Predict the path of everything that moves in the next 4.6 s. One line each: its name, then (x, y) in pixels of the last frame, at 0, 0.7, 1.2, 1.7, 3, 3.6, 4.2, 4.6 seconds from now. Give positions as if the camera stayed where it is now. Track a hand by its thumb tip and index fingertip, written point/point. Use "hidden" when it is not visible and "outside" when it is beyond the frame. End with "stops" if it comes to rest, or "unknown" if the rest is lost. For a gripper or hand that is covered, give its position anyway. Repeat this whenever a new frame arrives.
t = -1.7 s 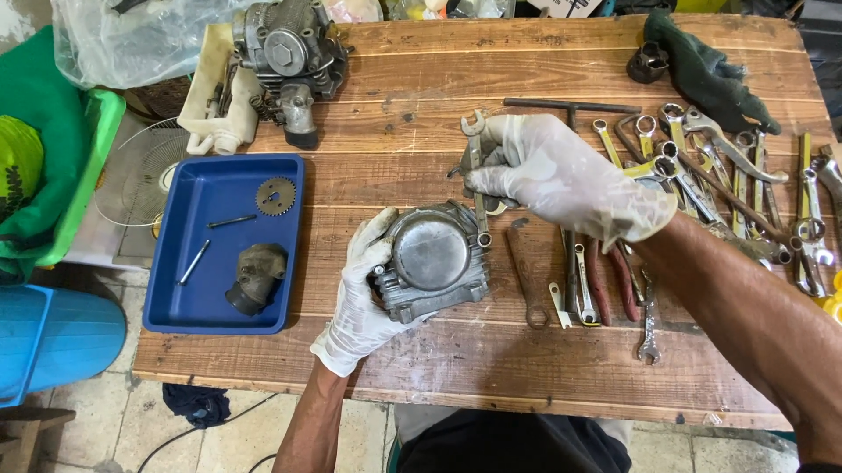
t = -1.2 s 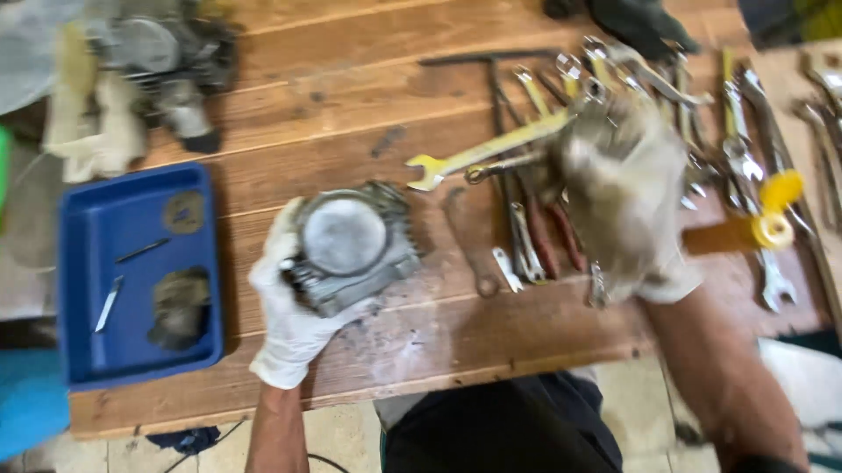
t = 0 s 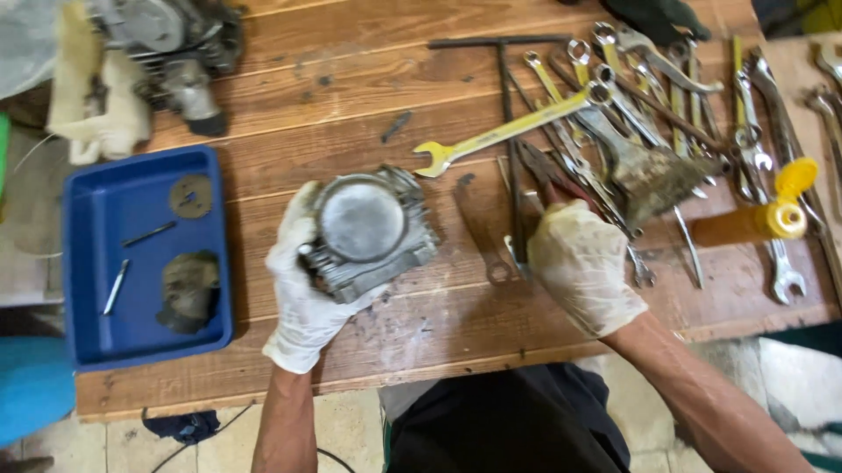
small silver combination wrench: (524, 207) (442, 179) (424, 174) (447, 192) (418, 180) (443, 192) (436, 186) (481, 220)
right hand: (557, 214)/(567, 229) (455, 157)/(460, 163) (432, 141)/(444, 152) (483, 187)/(463, 198) (444, 145)/(459, 148) (482, 172)/(451, 178) (459, 160)/(468, 183) (487, 213)/(489, 236)

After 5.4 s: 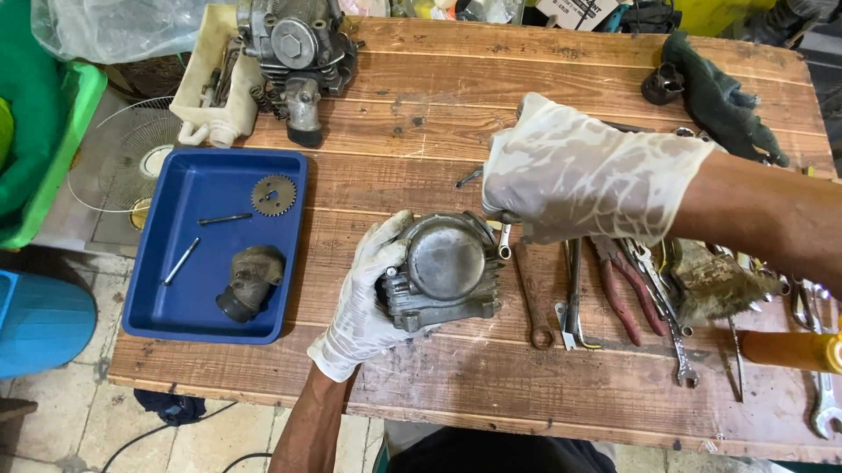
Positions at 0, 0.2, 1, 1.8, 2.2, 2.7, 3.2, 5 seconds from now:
small silver combination wrench: (505, 235) (521, 244) (506, 239) (533, 254) (504, 241) (555, 261) (515, 243) (568, 202)
left hand: (437, 329)/(409, 243) (442, 325)/(412, 236) (445, 326)/(415, 244) (445, 329)/(411, 246) (446, 327)/(417, 243) (445, 328)/(412, 240) (445, 331)/(415, 245) (465, 304)/(379, 260)
right hand: (533, 210)/(546, 207) (546, 235)/(555, 261) (540, 191)/(554, 219) (567, 243)/(552, 253) (532, 211)/(553, 219) (571, 290)/(543, 286) (575, 210)/(575, 233) (552, 239)/(563, 247)

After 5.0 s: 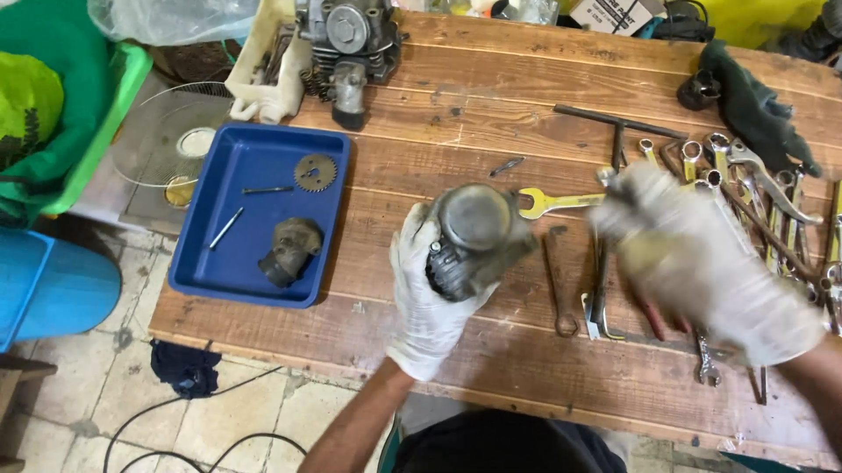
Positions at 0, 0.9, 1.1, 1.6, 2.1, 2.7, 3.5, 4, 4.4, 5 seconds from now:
grey metal cylinder head with round cover: (474, 240) (484, 271) (481, 277) (491, 273) (512, 269) (510, 268) (517, 273) (514, 265) (519, 263) (525, 266)
small silver combination wrench: (609, 184) (552, 260) (540, 276) (535, 301) (543, 301) (569, 292) (564, 288) (562, 285) (560, 292) (568, 282)
left hand: (500, 278)/(427, 224) (500, 328)/(486, 231) (506, 322)/(473, 254) (533, 319)/(498, 252) (543, 326)/(507, 217) (548, 309)/(508, 223) (551, 320)/(504, 227) (554, 311)/(510, 223) (560, 309)/(515, 218) (565, 309)/(516, 218)
right hand: (590, 219)/(600, 228) (538, 276)/(542, 207) (574, 261)/(555, 265) (549, 299)/(524, 282) (564, 304)/(543, 327) (579, 297)/(540, 291) (631, 338)/(572, 291) (568, 277)/(532, 273) (594, 287)/(566, 277) (624, 278)/(564, 265)

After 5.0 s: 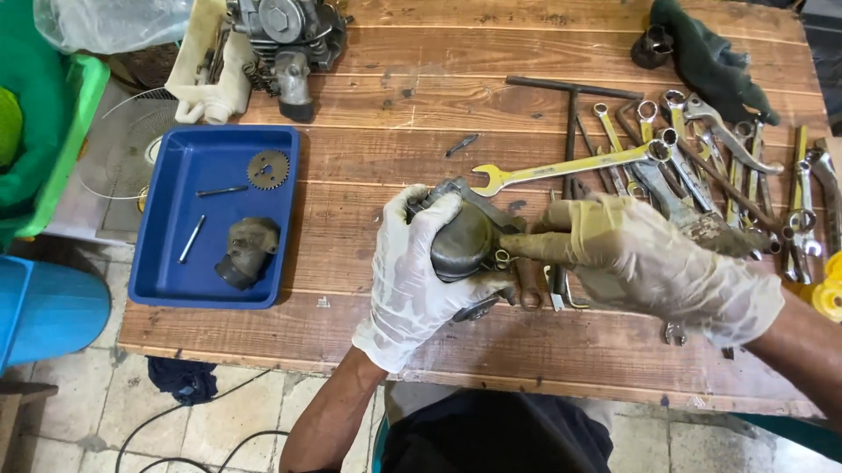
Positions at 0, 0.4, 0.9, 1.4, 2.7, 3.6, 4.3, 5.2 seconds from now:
grey metal cylinder head with round cover: (466, 244) (468, 238) (475, 238) (479, 232) (485, 225) (491, 222) (505, 211) (484, 220)
small silver combination wrench: (509, 256) (512, 259) (521, 258) (523, 252) hidden (536, 230) (511, 260) (533, 234)
left hand: (511, 284)/(451, 196) (517, 285)/(455, 192) (521, 277)/(461, 187) (524, 272)/(468, 182) (522, 238)/(524, 202) (534, 251)/(519, 203) (532, 234)/(541, 203) (526, 261)/(511, 211)
right hand: (567, 247)/(499, 240) (561, 260)/(506, 225) (583, 254)/(529, 244) (576, 250)/(533, 236) (585, 299)/(575, 288) (591, 230)/(523, 211) (536, 303)/(513, 266) (626, 236)/(531, 223)

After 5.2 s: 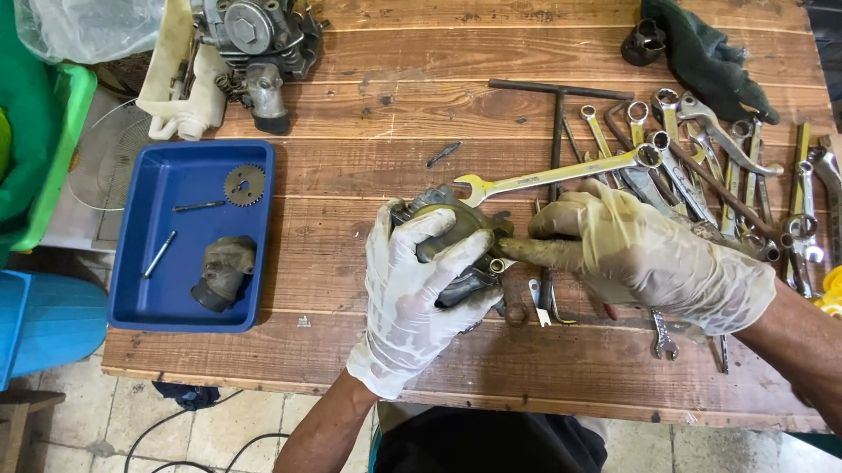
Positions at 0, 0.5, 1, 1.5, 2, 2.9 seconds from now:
small silver combination wrench: (505, 263) (525, 261) (542, 259) hidden hidden hidden
left hand: (501, 288)/(482, 239) (497, 286)/(499, 246) (505, 281)/(512, 246) (498, 277)/(505, 244) (498, 277)/(504, 254) (494, 285)/(498, 260)
right hand: (600, 269)/(506, 248) (544, 233)/(506, 233) (575, 284)/(541, 236) (555, 223)/(500, 232) (542, 244)/(506, 238) (566, 271)/(492, 233)

